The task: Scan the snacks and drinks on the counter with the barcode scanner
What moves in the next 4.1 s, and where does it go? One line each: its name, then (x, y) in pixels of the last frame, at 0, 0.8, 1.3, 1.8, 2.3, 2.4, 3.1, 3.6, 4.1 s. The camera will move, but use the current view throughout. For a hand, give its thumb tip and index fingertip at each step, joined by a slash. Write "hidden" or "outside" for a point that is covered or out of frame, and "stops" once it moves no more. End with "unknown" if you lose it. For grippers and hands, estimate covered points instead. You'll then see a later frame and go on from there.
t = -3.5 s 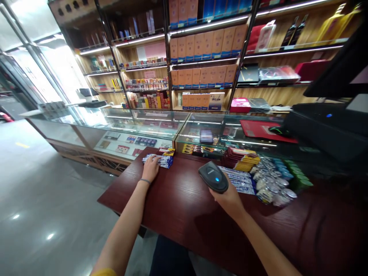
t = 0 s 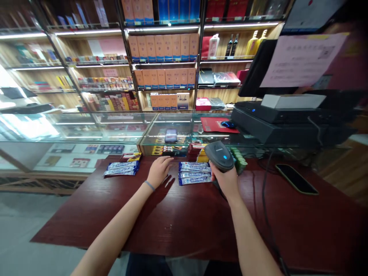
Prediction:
gray handheld barcode scanner: (220, 156) (172, 177) (174, 179) (168, 181) (165, 186) (166, 185) (204, 161) (229, 155) (231, 155)
blue and white snack stick packet: hidden (124, 171) (123, 163) (135, 173) (137, 173) (138, 173) (162, 159) (198, 173) (198, 173)
left hand: (170, 165)/(174, 160) (121, 174)/(125, 168) (121, 171)/(126, 165) (136, 171)/(137, 168) (137, 173)/(139, 167) (137, 174)/(139, 167) (162, 165)/(162, 159) (193, 177)/(198, 174) (197, 181)/(199, 175)
right hand: (208, 163)/(214, 164) (169, 187)/(172, 178) (170, 188)/(173, 177) (169, 191)/(171, 175) (167, 196)/(167, 187) (168, 195)/(168, 184) (199, 170)/(204, 159) (219, 162)/(225, 159) (220, 162)/(228, 161)

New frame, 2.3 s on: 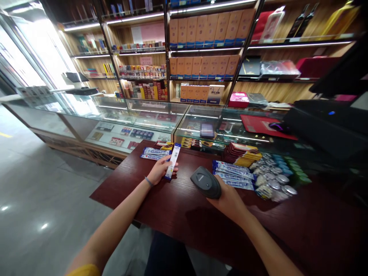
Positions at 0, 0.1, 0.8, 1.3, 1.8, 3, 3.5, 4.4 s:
gray handheld barcode scanner: (206, 182) (207, 182) (259, 166) (305, 168) (311, 168) (227, 160) (202, 165) (205, 169)
blue and white snack stick packet: (173, 162) (173, 162) (200, 153) (239, 177) (239, 178) hidden hidden hidden
blue and white snack stick packet: hidden hidden hidden hidden hidden hidden (158, 156) (171, 156)
left hand: (174, 163)/(174, 157) (173, 163)/(174, 157) (201, 159)/(199, 154) (233, 180)/(238, 178) (236, 185)/(240, 179) (170, 156)/(174, 150) (158, 156)/(162, 149) (171, 151)/(173, 155)
right hand: (207, 194)/(208, 184) (209, 193)/(210, 182) (251, 175)/(258, 164) (287, 173)/(294, 170) (290, 173)/(300, 174) (221, 169)/(226, 161) (200, 174)/(204, 165) (206, 180)/(207, 166)

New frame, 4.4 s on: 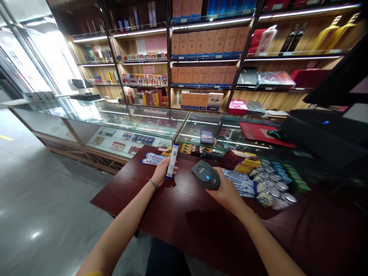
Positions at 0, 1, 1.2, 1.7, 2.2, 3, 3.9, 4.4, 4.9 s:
gray handheld barcode scanner: (205, 175) (251, 161) (276, 159) (318, 175) (321, 175) (235, 171) (209, 185) (208, 186) (215, 182)
blue and white snack stick packet: (172, 161) (196, 155) (219, 161) (240, 178) (241, 177) hidden hidden hidden hidden
blue and white snack stick packet: hidden hidden hidden hidden hidden hidden (161, 160) (178, 168) (181, 165)
left hand: (172, 157)/(174, 160) (196, 161)/(194, 154) (213, 166)/(213, 160) (235, 178)/(239, 176) (236, 180)/(240, 177) (163, 163)/(167, 157) (162, 161)/(164, 160) (177, 162)/(178, 165) (180, 163)/(181, 160)
right hand: (207, 186)/(208, 172) (243, 171)/(249, 160) (263, 169)/(272, 164) (300, 184)/(307, 179) (302, 183)/(312, 180) (230, 181)/(235, 171) (209, 196)/(210, 184) (210, 198)/(211, 184) (217, 194)/(218, 181)

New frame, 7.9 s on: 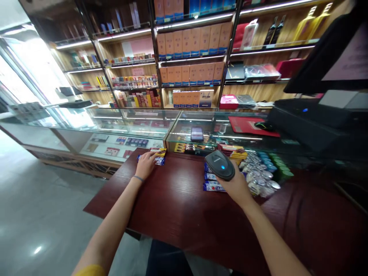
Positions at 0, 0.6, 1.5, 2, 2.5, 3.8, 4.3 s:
gray handheld barcode scanner: (220, 165) (195, 181) (199, 180) (198, 183) (216, 169) (280, 160) (275, 160)
blue and white snack stick packet: (153, 162) (152, 163) (171, 167) (171, 166) (175, 160) (230, 181) (230, 180)
left hand: (156, 160)/(159, 157) (148, 162)/(152, 161) (171, 166)/(173, 166) (171, 165)/(173, 165) (177, 163)/(176, 159) (226, 183)/(228, 179) (226, 184)/(228, 180)
right hand: (216, 175)/(220, 165) (197, 190)/(197, 177) (202, 190)/(201, 175) (200, 193)/(200, 184) (215, 181)/(217, 169) (268, 166)/(273, 159) (261, 166)/(266, 161)

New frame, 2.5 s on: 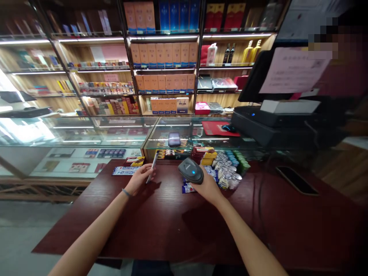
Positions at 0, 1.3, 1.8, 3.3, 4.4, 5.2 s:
gray handheld barcode scanner: (191, 171) (237, 156) (234, 156) (177, 183) (177, 186) (195, 170)
blue and white snack stick packet: (152, 167) (204, 180) (204, 179) hidden hidden hidden
blue and white snack stick packet: (125, 172) (125, 172) (125, 172) (131, 174) (148, 175) (157, 167)
left hand: (155, 170)/(154, 167) (202, 182)/(204, 178) (202, 184)/(203, 179) (128, 177)/(132, 173) (147, 174)/(150, 173) (157, 170)/(158, 167)
right hand: (190, 182)/(192, 171) (229, 162)/(233, 156) (224, 163)/(228, 158) (178, 193)/(179, 181) (178, 197)/(177, 180) (192, 180)/(195, 170)

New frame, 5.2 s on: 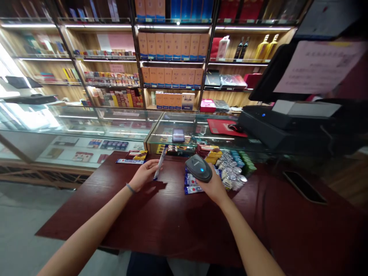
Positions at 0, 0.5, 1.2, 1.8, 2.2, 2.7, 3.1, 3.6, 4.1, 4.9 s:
gray handheld barcode scanner: (199, 168) (237, 158) (259, 157) (255, 158) (232, 157) (193, 166) (182, 174) (183, 176) (177, 182) (181, 180)
blue and white snack stick packet: (160, 163) (210, 168) (217, 173) (216, 173) hidden hidden hidden hidden hidden hidden
blue and white snack stick packet: (130, 162) (130, 162) (130, 162) (130, 162) (130, 162) (130, 162) (131, 162) (143, 162) (146, 167) (147, 166)
left hand: (160, 166)/(161, 162) (193, 172)/(197, 169) (203, 177)/(207, 175) (203, 176)/(207, 173) (182, 165)/(186, 160) (137, 166)/(141, 158) (135, 168)/(137, 161) (141, 164)/(143, 162) (144, 160)/(149, 162) (147, 162)/(149, 162)
right hand: (196, 178)/(199, 168) (227, 164)/(234, 162) (246, 163)/(254, 164) (242, 163)/(251, 162) (221, 164)/(226, 160) (187, 175)/(191, 168) (179, 183)/(182, 178) (178, 185)/(182, 176) (179, 191)/(179, 175) (183, 190)/(183, 179)

